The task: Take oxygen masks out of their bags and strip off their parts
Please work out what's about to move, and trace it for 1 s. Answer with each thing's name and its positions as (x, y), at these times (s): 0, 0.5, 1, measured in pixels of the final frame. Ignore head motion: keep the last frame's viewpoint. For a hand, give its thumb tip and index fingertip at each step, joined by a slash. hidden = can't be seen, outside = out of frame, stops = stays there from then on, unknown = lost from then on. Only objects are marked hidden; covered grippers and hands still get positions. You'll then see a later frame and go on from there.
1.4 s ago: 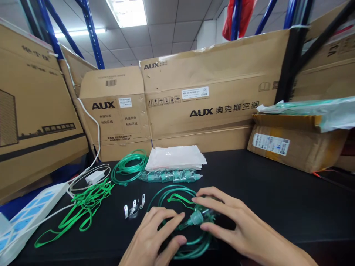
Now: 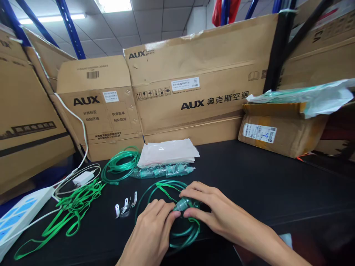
left hand: (175, 212)/(180, 213) (174, 210)/(179, 206) (170, 213)/(177, 212)
right hand: (183, 213)/(176, 196) (185, 210)/(180, 197) (182, 218)/(179, 204)

